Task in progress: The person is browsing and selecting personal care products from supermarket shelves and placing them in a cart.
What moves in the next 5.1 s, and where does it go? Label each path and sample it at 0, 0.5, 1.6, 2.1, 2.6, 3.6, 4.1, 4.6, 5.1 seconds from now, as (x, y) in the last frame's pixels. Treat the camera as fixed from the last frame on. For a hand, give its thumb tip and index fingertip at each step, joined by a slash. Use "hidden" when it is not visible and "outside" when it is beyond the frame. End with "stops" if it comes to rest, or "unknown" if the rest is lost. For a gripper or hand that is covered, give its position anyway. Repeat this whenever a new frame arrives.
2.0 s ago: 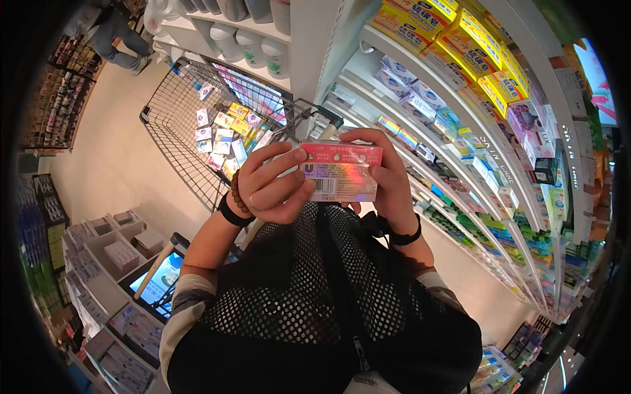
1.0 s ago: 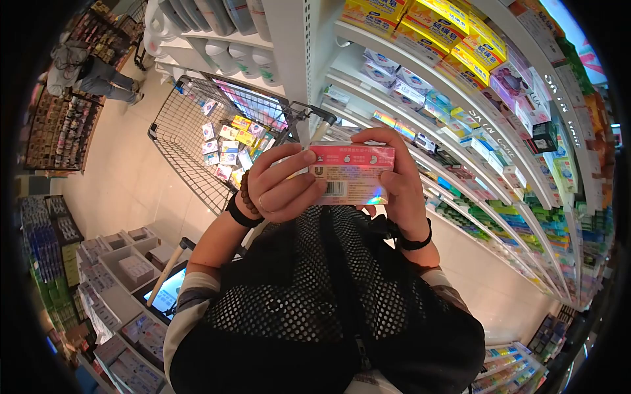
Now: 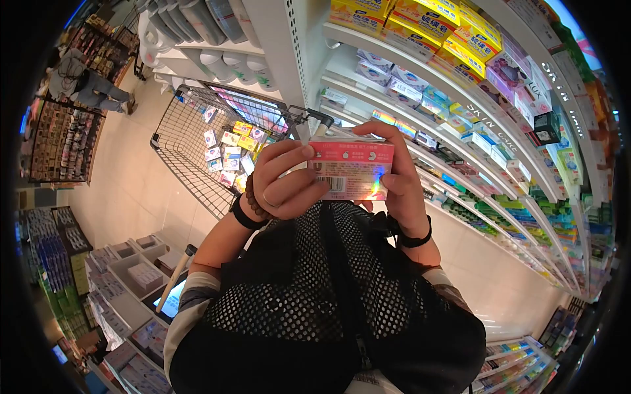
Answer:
pink holographic soap box: (351, 171) (348, 169) (277, 132) (234, 159) (242, 125) stops
white and purple LUX soap box: hidden hidden hidden hidden hidden hidden (430, 145) (433, 155) (434, 191)
wire shopping cart: (227, 146) (227, 146) (227, 146) (227, 146) (227, 146) (245, 148) (264, 165) (275, 170) (351, 180)
left hand: (319, 178)/(322, 183) (317, 174)/(312, 183) (231, 143)/(220, 132) (218, 145)/(221, 149) (248, 146)/(249, 149) (315, 159)/(305, 153) (338, 180)/(329, 173) (362, 194)/(351, 183) (432, 212)/(431, 169)
right hand: (382, 179)/(361, 124) (380, 177)/(358, 119) (288, 145)/(297, 110) (284, 164)/(298, 128) (290, 161)/(300, 135) (434, 152)/(438, 137) (435, 149)/(434, 143) (431, 163)/(436, 150) (442, 174)/(438, 157)

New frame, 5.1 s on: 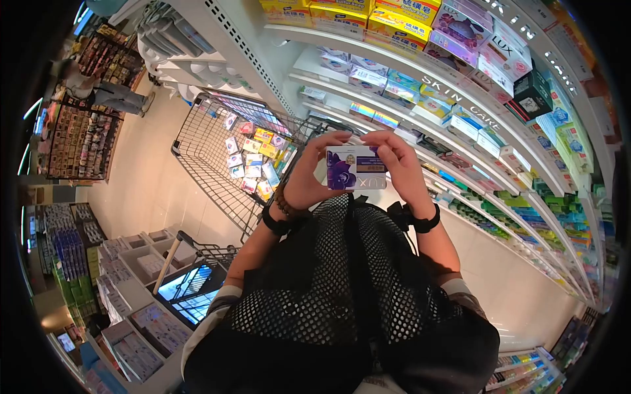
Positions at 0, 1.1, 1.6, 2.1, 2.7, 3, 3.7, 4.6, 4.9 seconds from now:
white and purple LUX soap box: (356, 167) (352, 178) (354, 172) (357, 157) (320, 161) (318, 161) (344, 155) (336, 152) (293, 154)
left hand: (351, 189)/(339, 141) (357, 208)/(329, 169) (356, 206)/(332, 160) (338, 147)/(341, 129) (311, 133)/(345, 133) (316, 128)/(350, 130) (318, 156)/(333, 121) (318, 175)/(314, 117) (258, 146)/(265, 141)
right hand: (368, 149)/(365, 131) (391, 160)/(366, 145) (389, 153)/(366, 141) (354, 172)/(364, 125) (342, 184)/(332, 162) (345, 185)/(345, 141) (372, 159)/(365, 118) (362, 149)/(351, 122) (312, 157)/(308, 144)

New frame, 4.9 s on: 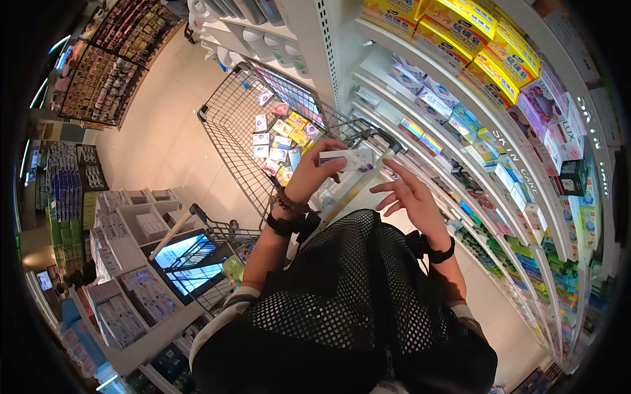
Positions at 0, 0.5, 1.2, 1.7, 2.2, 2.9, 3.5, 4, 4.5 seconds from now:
white and purple LUX soap box: (347, 161) (276, 164) (247, 136) stops
dark green Romano soap box: hidden hidden hidden hidden (473, 180) (455, 209) (452, 202) (359, 183) (261, 168)
wire shopping cart: (275, 141) (260, 126) (254, 119) (274, 113) (289, 132) (282, 137) stops
left hand: (329, 151)/(333, 145) (269, 153)/(277, 161) (279, 155)/(281, 160) (301, 140)/(294, 147) (365, 190)/(357, 166) (437, 219)/(463, 182) (450, 224)/(471, 174) (355, 189)/(342, 167) (265, 162)/(270, 166)
right hand: (390, 183)/(382, 165) (334, 204)/(335, 188) (327, 191)/(329, 179) (429, 179)/(432, 169) (475, 184)/(480, 179) (466, 211)/(466, 197) (482, 210)/(474, 184) (457, 254)/(453, 215) (346, 284)/(294, 316)

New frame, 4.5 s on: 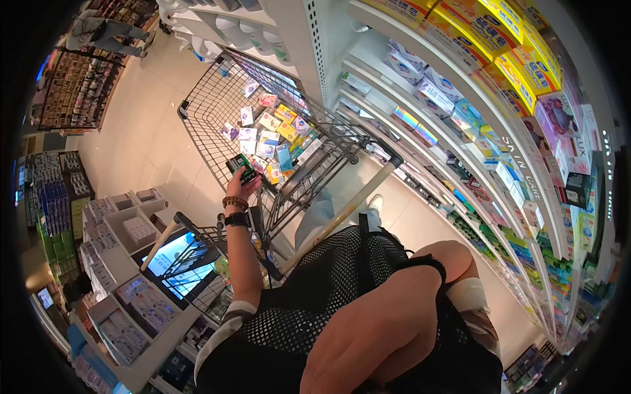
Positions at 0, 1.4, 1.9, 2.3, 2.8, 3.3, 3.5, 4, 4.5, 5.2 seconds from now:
dark green Romano soap box: (242, 168) (226, 121) stops
dark red Romano soap box: hidden hidden (483, 192) (484, 203) (462, 234) (441, 241) (424, 229) (286, 152) (241, 105) (241, 105)
wire shopping cart: (263, 136) (263, 136) (273, 139) (291, 151) (279, 165) (279, 165) (279, 165) (265, 133) (256, 118) (321, 149)
left hand: (245, 164)/(251, 167) (300, 139)/(297, 144) (360, 199)/(350, 183) (385, 212)/(381, 182) (467, 266)/(485, 224) (444, 266)/(471, 244) (416, 254)/(431, 244) (278, 152)/(283, 158) (254, 115)/(260, 118) (387, 198)/(378, 182)
right hand: (359, 375)/outside (436, 179)/(437, 174) (485, 197)/(492, 190) (481, 211)/(485, 205) (481, 234)/(486, 216) (481, 248)/(471, 227) (457, 237)/(441, 223) (357, 216)/(364, 209) (352, 205)/(355, 199) (494, 211)/(505, 204)

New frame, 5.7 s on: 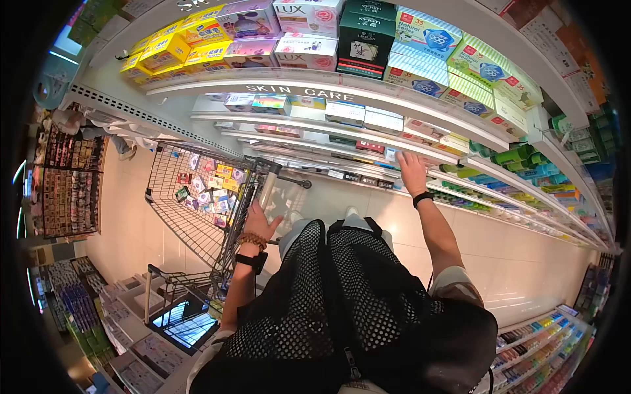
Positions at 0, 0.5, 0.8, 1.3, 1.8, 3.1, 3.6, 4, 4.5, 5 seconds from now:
pale blue soap box: (396, 158) (270, 200) (257, 202) (245, 210) (233, 212) (214, 181) stops
pale pink soap box: hidden (421, 163) (421, 163) (421, 163) (421, 163) (421, 163) (423, 169) (351, 214) (264, 210) (249, 217)
wire shopping cart: (205, 198) (199, 203) (199, 203) (194, 203) (191, 191) (225, 195) (232, 205) (228, 215) (228, 215) (206, 197)
left hand: (282, 216)/(258, 195) (281, 221)/(268, 175) (263, 209)/(240, 183) (244, 210)/(247, 216) (229, 207)/(233, 206) (313, 218)/(300, 212) (325, 223)/(305, 198) (369, 239)/(358, 186) (251, 214)/(260, 213) (239, 210)/(246, 212)
right hand: (402, 165)/(396, 153) (278, 193)/(268, 181) (271, 201)/(268, 193) (283, 221)/(283, 220) (282, 217)/(281, 215) (427, 172)/(435, 158) (427, 183)/(427, 169) (363, 210)/(354, 185) (312, 226)/(311, 223) (297, 223)/(297, 220)

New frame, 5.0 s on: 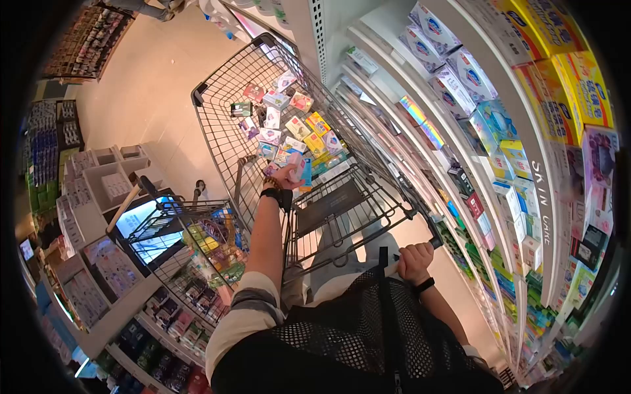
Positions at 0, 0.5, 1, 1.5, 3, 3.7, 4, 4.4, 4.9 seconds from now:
pale pink soap box: (295, 167) (295, 109) (295, 107) (295, 107) (276, 96) (296, 107) stops
wire shopping cart: (284, 138) (281, 115) (282, 114) (284, 113) (287, 111) (293, 112) (314, 115) (341, 169) (348, 210)
left hand: (293, 157)/(295, 160) (289, 112)/(285, 115) (272, 110)/(261, 108) (278, 103)/(274, 95) (279, 93)/(267, 90) (289, 102)/(285, 98) (294, 126)/(291, 117) (349, 182)/(336, 174) (421, 279)/(410, 273)
right hand: (401, 256)/(402, 252) (395, 247)/(398, 240) (396, 250)/(399, 242) (395, 250)/(396, 242) (396, 249)/(398, 241) (396, 253)/(399, 244) (402, 244)/(408, 244) (431, 249)/(435, 251) (480, 289)/(480, 283)

